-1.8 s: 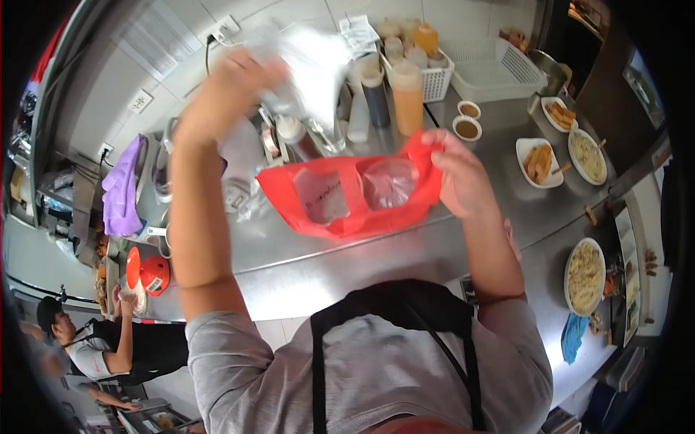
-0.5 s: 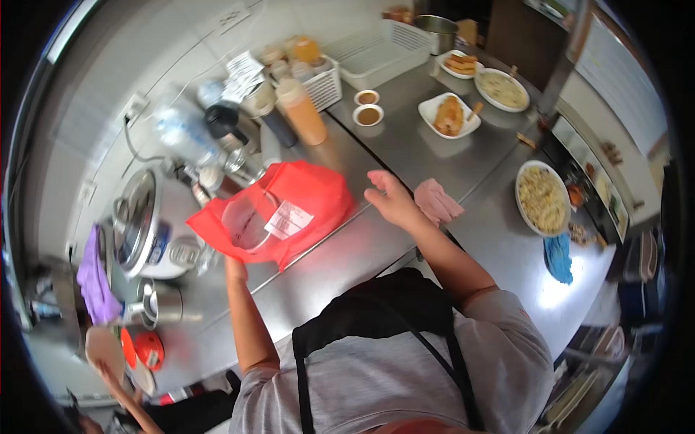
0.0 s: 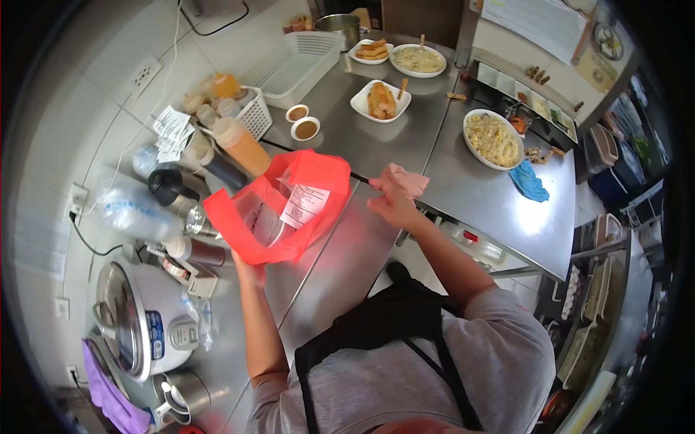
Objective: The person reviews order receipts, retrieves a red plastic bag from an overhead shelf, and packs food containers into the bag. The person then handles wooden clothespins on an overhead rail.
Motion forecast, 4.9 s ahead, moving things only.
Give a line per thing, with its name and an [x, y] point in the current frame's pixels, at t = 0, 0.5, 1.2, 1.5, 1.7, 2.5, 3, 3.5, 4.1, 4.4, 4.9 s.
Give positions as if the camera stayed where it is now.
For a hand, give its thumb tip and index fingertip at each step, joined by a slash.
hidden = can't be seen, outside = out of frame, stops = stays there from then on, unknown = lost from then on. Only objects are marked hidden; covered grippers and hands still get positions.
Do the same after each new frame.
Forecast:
red plastic bag: [282, 208] [327, 154] [398, 113] [421, 96] stops
wooden clothespin: [456, 97] [456, 97] [456, 97] [456, 97] [456, 97] [454, 74] [512, 57] stops
wooden clothespin: hidden hidden hidden hidden hidden hidden hidden [540, 159] [540, 159] [540, 162] [574, 122]
left hand: [231, 241]/[243, 229] [275, 185]/[289, 180] [350, 120]/[360, 123] [389, 117]/[390, 123] [393, 132]/[386, 133] [401, 166]/[393, 148] [407, 160]/[400, 142] [400, 168]/[390, 150] stops
right hand: [370, 202]/[372, 180] [386, 117]/[385, 115] [437, 137]/[440, 129] [444, 163]/[444, 159] [473, 128]/[471, 127] [460, 81]/[458, 76] [512, 52]/[515, 51] [560, 120]/[561, 123] [547, 159]/[549, 167] [547, 164]/[549, 169] [578, 124]/[577, 124]

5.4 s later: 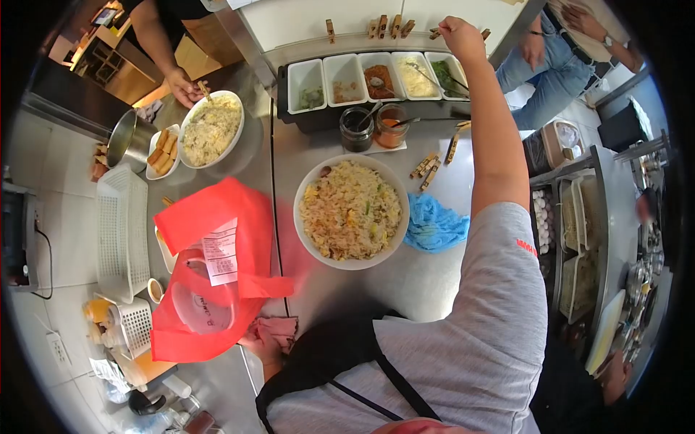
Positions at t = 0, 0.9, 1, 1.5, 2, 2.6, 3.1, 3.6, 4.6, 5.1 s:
wooden clothespin: [421, 165] [421, 165] [421, 165] [421, 168] [453, 39] [411, 64] [424, 28] stops
wooden clothespin: [451, 150] [451, 150] [451, 150] [451, 150] [451, 150] [451, 150] [451, 150] [451, 150] [460, 143] [387, 46]
right hand: [441, 27]/[444, 25] [449, 156]/[454, 159] [445, 160]/[452, 162] [425, 160]/[432, 153] [455, 45]/[455, 42] [413, 70]/[416, 66] [428, 30]/[430, 24] [488, 68]/[487, 66] [485, 134]/[482, 123] [404, 43]/[405, 37]

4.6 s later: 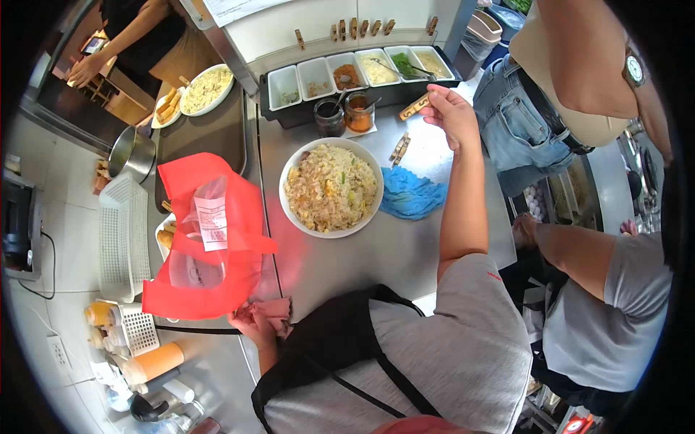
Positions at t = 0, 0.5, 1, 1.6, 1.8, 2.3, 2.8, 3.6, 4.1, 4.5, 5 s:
wooden clothespin: [414, 107] [340, 40] [305, 27] [282, 22] [292, 28] [311, 42] stops
wooden clothespin: [402, 151] [402, 151] [402, 151] [402, 151] [402, 151] [402, 151] [402, 151] [402, 152] [420, 127] [454, 121] [461, 54]
right hand: [432, 94]/[430, 88] [354, 36]/[355, 31] [307, 17]/[309, 15] [283, 18]/[283, 18] [281, 29]/[284, 25] [311, 33]/[311, 30] [408, 108]/[424, 117] [405, 144]/[411, 137] [434, 128]/[434, 124] [462, 115]/[474, 105] [466, 41]/[492, 43]

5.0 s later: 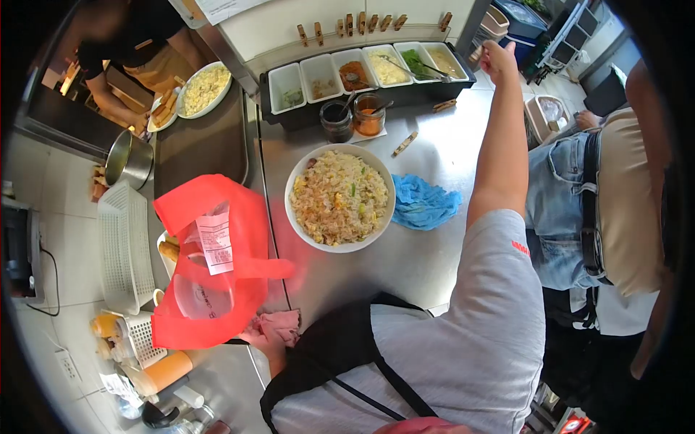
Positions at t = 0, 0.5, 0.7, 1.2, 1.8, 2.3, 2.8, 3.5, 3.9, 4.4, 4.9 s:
wooden clothespin: [477, 54] [497, 61] [462, 37] [447, 35] [426, 18] [415, 22] stops
wooden clothespin: [444, 105] [444, 105] [444, 105] [444, 105] [444, 105] [444, 105] [444, 105] [444, 105] [444, 105] [439, 108] [408, 59]
right hand: [485, 42]/[510, 45] [504, 51]/[502, 53] [476, 28]/[473, 26] [461, 29]/[460, 27] [437, 14]/[435, 11] [468, 44]/[470, 34] [482, 115]/[486, 126] [480, 113]/[485, 124] [479, 114]/[484, 124] [446, 110]/[440, 100] [408, 61]/[405, 50]

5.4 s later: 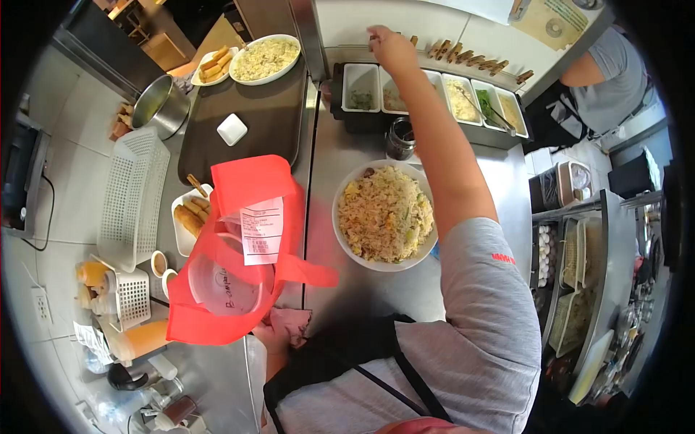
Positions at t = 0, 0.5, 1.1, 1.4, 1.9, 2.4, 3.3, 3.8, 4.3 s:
wooden clothespin: [456, 180] [456, 180] [508, 166] [528, 129] hidden hidden hidden hidden hidden
left hand: [272, 312]/[263, 303] [274, 312]/[259, 303] [274, 314]/[255, 303] [275, 313]/[255, 303] [268, 309]/[245, 301] [270, 315]/[245, 304] outside unknown
right hand: [377, 37]/[373, 32] [475, 170]/[469, 162] [507, 171]/[506, 171] [533, 133]/[527, 126] [417, 105]/[416, 97] [363, 139]/[362, 130] [265, 208]/[263, 196] unknown

